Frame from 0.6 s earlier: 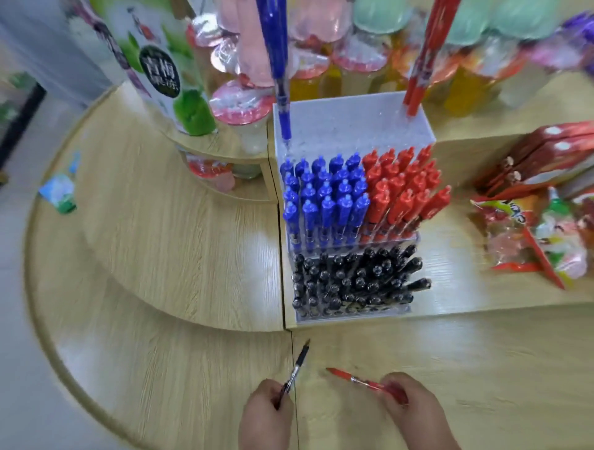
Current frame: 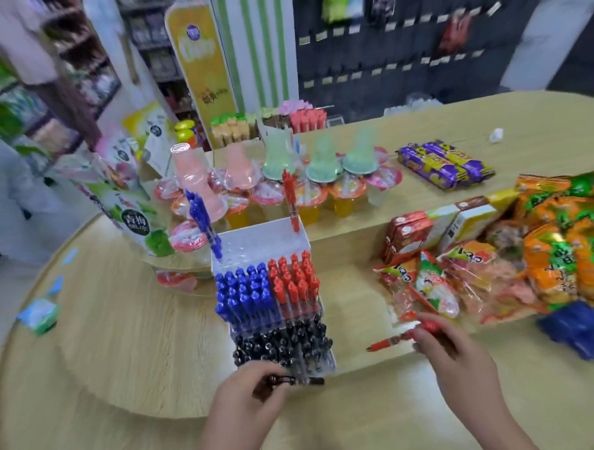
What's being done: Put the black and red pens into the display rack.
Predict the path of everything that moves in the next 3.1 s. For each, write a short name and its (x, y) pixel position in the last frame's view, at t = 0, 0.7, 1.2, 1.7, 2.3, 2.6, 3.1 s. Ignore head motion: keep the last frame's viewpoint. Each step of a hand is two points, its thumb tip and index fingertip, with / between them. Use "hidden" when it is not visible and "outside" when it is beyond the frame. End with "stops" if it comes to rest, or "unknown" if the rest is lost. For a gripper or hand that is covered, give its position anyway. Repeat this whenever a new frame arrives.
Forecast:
red pen: (403, 337) (310, 196) (299, 209) (295, 220) stops
black pen: (293, 380) (293, 274) (292, 269) (294, 266) (343, 285) (345, 340) (336, 348)
left hand: (286, 395)/(292, 379) (284, 284)/(283, 266) (285, 281)/(281, 262) (292, 273)/(288, 255) (326, 279)/(327, 269) (286, 338)/(285, 318) (271, 375)/(280, 332)
right hand: (412, 334)/(411, 321) (313, 186)/(319, 175) (294, 200)/(298, 192) (295, 217)/(300, 211) (336, 294)/(338, 289) (340, 348)/(344, 347) (330, 354)/(335, 354)

